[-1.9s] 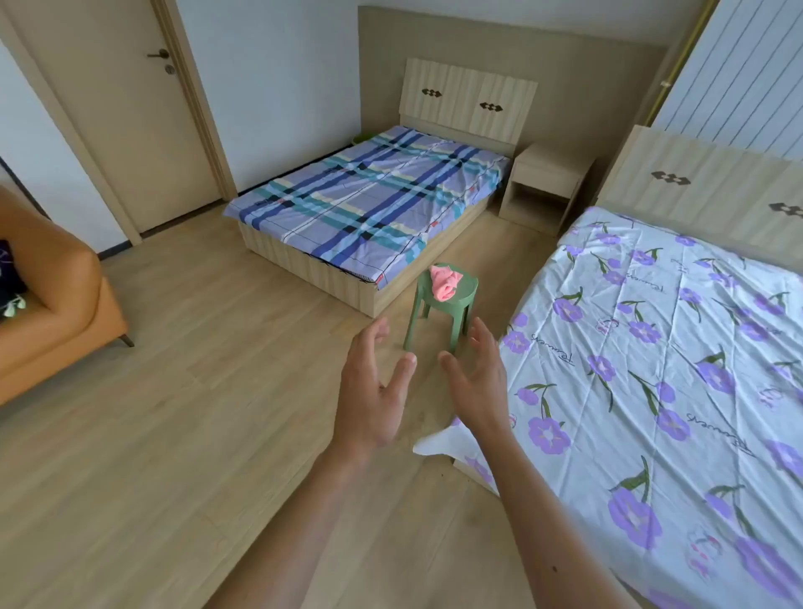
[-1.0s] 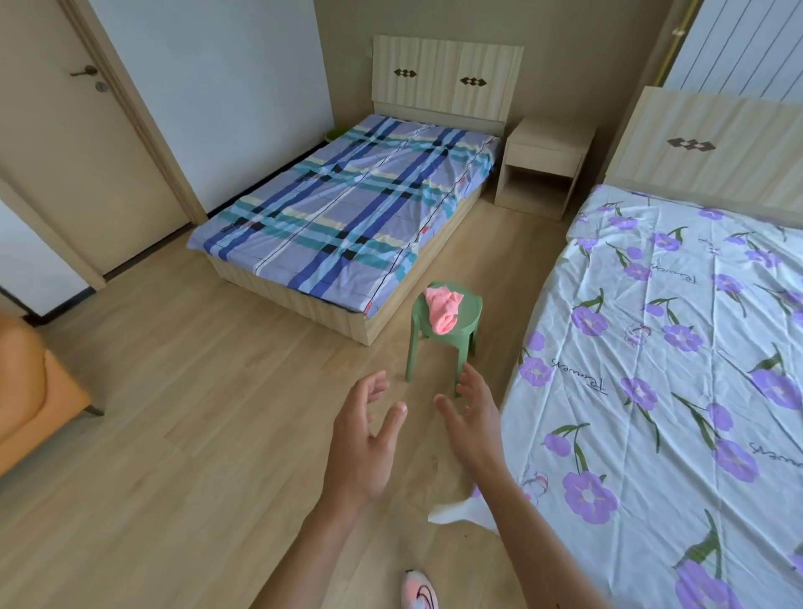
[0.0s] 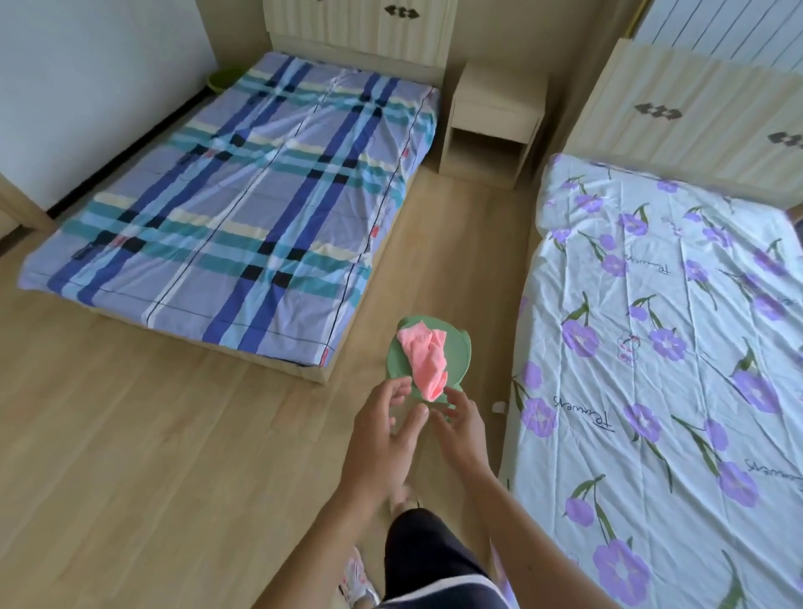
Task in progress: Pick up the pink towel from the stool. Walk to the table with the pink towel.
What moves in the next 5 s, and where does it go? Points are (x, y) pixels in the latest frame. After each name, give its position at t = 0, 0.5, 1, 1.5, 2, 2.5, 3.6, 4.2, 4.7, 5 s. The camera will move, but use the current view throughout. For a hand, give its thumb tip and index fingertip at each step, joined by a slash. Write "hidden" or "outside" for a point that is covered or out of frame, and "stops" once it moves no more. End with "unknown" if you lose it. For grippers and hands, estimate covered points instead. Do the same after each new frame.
pink towel: (425, 358) (425, 358) (425, 358) (425, 354) (424, 342) (402, 340) outside hidden hidden hidden
left hand: (422, 403)/(416, 380) (411, 299)/(403, 302) (405, 310)/(397, 306) (404, 305)/(397, 300) (411, 303)/(403, 299) (357, 275)/(343, 267) outside unknown
right hand: (428, 413)/(441, 391) (422, 365)/(430, 357) (422, 366)/(429, 366) (418, 353)/(421, 359) (430, 342)/(433, 340) (413, 290)/(393, 292) outside unknown

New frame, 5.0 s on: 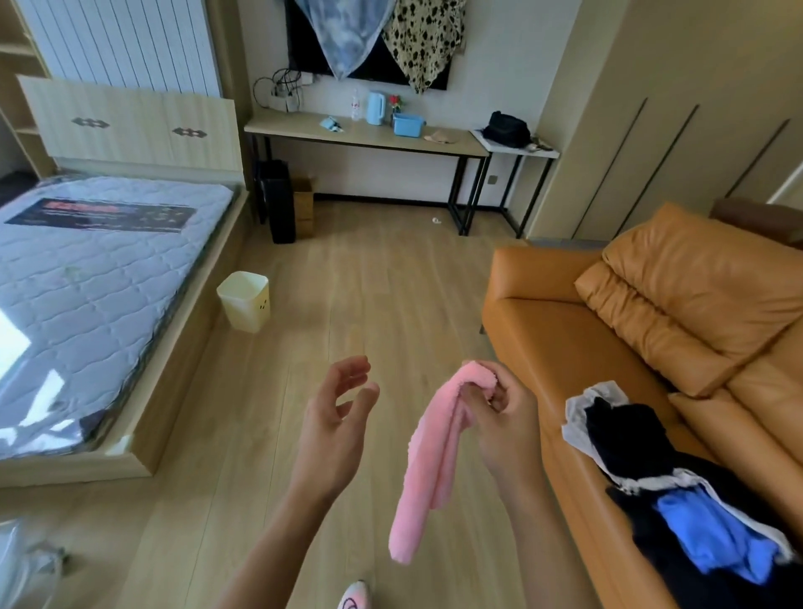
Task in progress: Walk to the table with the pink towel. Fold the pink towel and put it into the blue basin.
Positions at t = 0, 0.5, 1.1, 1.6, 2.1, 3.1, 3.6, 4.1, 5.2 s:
pink towel: (434, 446) (433, 268) (434, 174) (407, 143) (396, 126) (395, 93) (391, 88) (379, 83) (369, 73)
left hand: (370, 380)/(372, 361) (399, 231)/(400, 224) (405, 151)/(405, 143) (387, 115)/(387, 111) (381, 107)/(382, 104) (387, 79)/(387, 78) (383, 76)/(383, 76) (376, 72)/(376, 70) (370, 65)/(367, 68)
right hand: (468, 389)/(458, 375) (455, 244)/(450, 233) (444, 159)/(440, 150) (419, 129)/(416, 121) (406, 116)/(404, 109) (401, 90)/(398, 84) (393, 81)/(393, 77) (381, 78)/(383, 78) (370, 72)/(370, 76)

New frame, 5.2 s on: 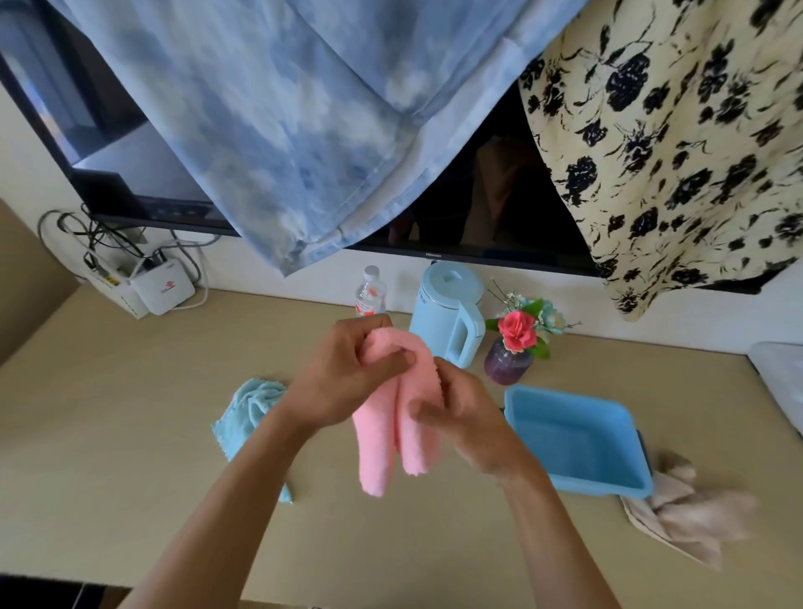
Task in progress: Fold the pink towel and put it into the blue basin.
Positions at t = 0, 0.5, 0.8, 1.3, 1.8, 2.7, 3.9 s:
pink towel: (394, 404) (408, 399) (405, 383) (401, 390) (388, 510) (391, 503) (383, 488)
left hand: (411, 355)/(388, 363) (362, 345)/(351, 341) (338, 346)/(336, 341) (330, 391)/(330, 381) (327, 523)/(331, 520) (329, 490)/(337, 459) (377, 604)/(391, 541)
right hand: (404, 397)/(405, 381) (450, 367)/(467, 376) (464, 361)/(475, 360) (467, 422)/(477, 411) (457, 551)/(460, 532) (451, 477)/(454, 460) (417, 558)/(411, 553)

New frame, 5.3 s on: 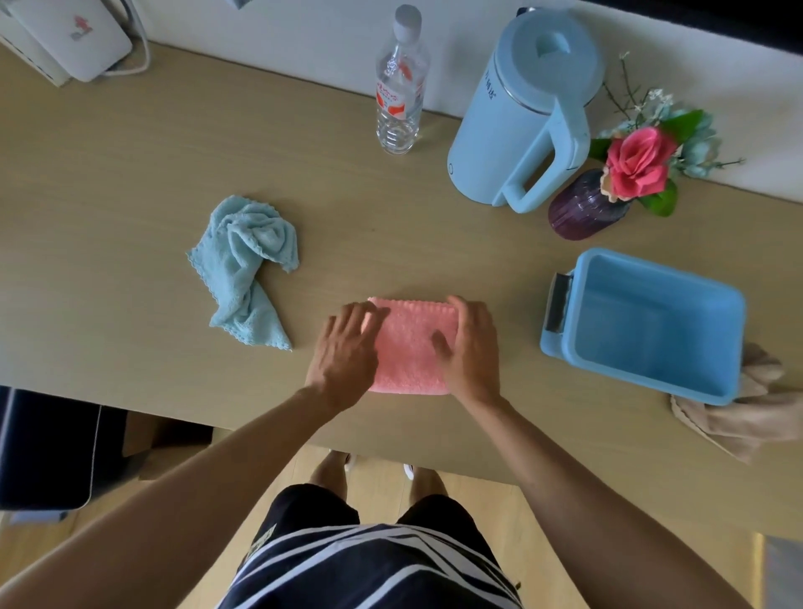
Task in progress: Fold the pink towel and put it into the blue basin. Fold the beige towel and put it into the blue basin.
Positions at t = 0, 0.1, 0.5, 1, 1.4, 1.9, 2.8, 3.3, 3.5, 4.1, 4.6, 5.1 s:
pink towel: (409, 347) (410, 346) (406, 350) (415, 357) (436, 339) (601, 323) (647, 331) (627, 334) (616, 334) (639, 328) stops
beige towel: (743, 409) (743, 409) (743, 409) (743, 409) (743, 409) (743, 409) (743, 409) (743, 409) (743, 409) (712, 396) (722, 391) (799, 419)
left hand: (370, 352)/(383, 309) (379, 363)/(406, 323) (390, 382)/(387, 334) (392, 347)/(396, 319) (426, 352)/(430, 325) (572, 330)/(560, 257) (627, 357)/(638, 303) (608, 353)/(608, 310) (602, 356)/(604, 305) (762, 383)/(753, 351) (800, 430)/(787, 404) outside
right hand: (436, 333)/(451, 305) (422, 348)/(430, 327) (416, 375)/(424, 346) (442, 404)/(460, 367) (443, 381)/(500, 349) (637, 365)/(691, 302) (690, 338)/(683, 318) (657, 340)/(652, 326) (650, 344)/(643, 321) (790, 383)/(798, 375) (750, 414)/(747, 410) outside

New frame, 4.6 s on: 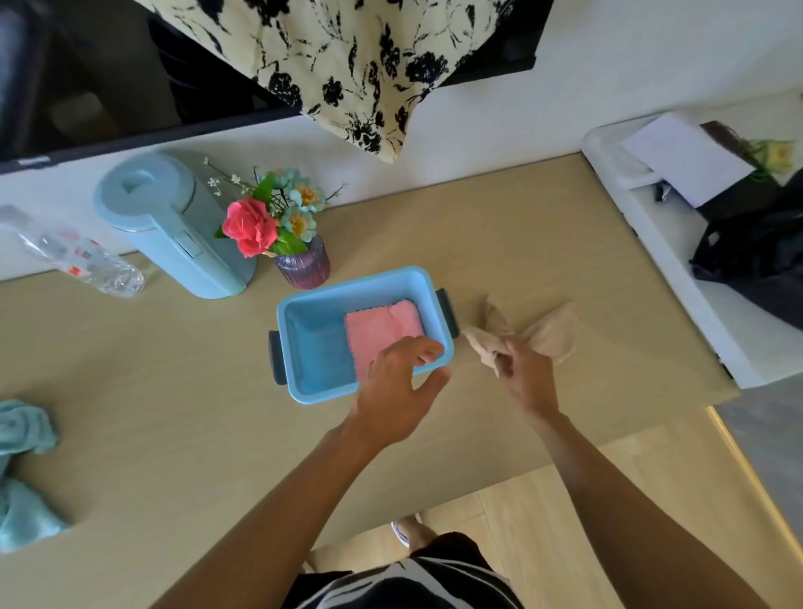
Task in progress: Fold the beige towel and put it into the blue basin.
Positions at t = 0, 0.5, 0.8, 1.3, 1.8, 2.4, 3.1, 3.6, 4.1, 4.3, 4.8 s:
beige towel: (524, 338) (478, 350) (336, 357) (119, 375) (75, 406) (135, 412) (181, 393) (224, 463) (235, 454) (237, 454) (241, 449)
left hand: (448, 367)/(442, 349) (398, 323)/(383, 240) (198, 324)/(219, 300) outside outside outside outside (66, 530)/(58, 539) (95, 462)/(95, 455) (98, 465)/(93, 448) (164, 508)/(159, 461)
right hand: (502, 356)/(502, 353) (433, 330)/(456, 335) (217, 364)/(203, 347) outside outside (55, 416)/(74, 399) (193, 451)/(181, 444) (240, 502)/(233, 494) (255, 420)/(250, 421) (260, 413)/(259, 412) (232, 484)/(233, 451)

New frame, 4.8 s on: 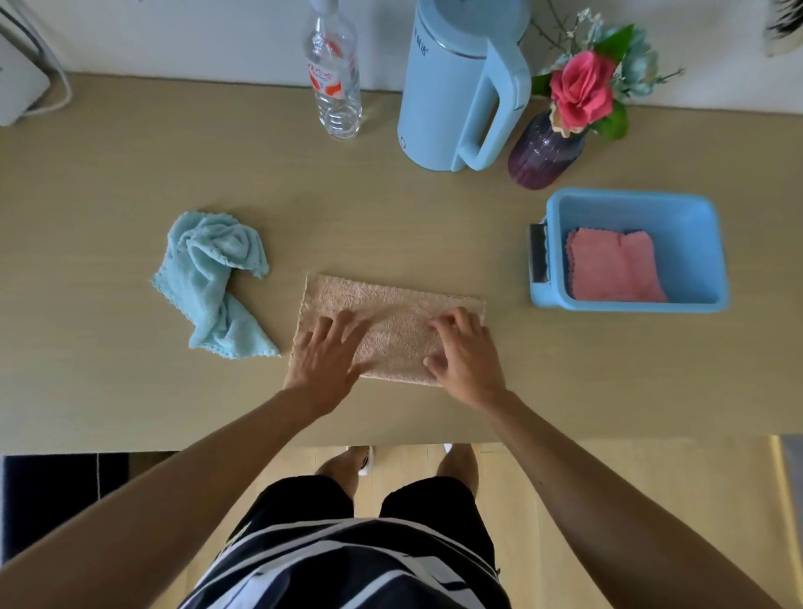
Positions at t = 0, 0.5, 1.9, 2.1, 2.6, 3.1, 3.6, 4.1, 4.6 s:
beige towel: (390, 330) (379, 335) (380, 315) (379, 311) (378, 309) (380, 312) (385, 320) (435, 247) (663, 211)
left hand: (368, 363)/(367, 319) (360, 391)/(387, 376) (356, 315)/(338, 278) (350, 305)/(334, 269) (362, 331)/(371, 286) (368, 323)/(356, 273) (374, 313)/(367, 308) (430, 245)/(422, 231) (629, 204)/(610, 139)
right hand: (432, 361)/(434, 331) (444, 402)/(417, 380) (413, 288)/(426, 308) (411, 280)/(425, 302) (390, 305)/(396, 289) (393, 342)/(395, 311) (423, 351)/(440, 315) (454, 277)/(492, 235) (689, 257)/(697, 201)

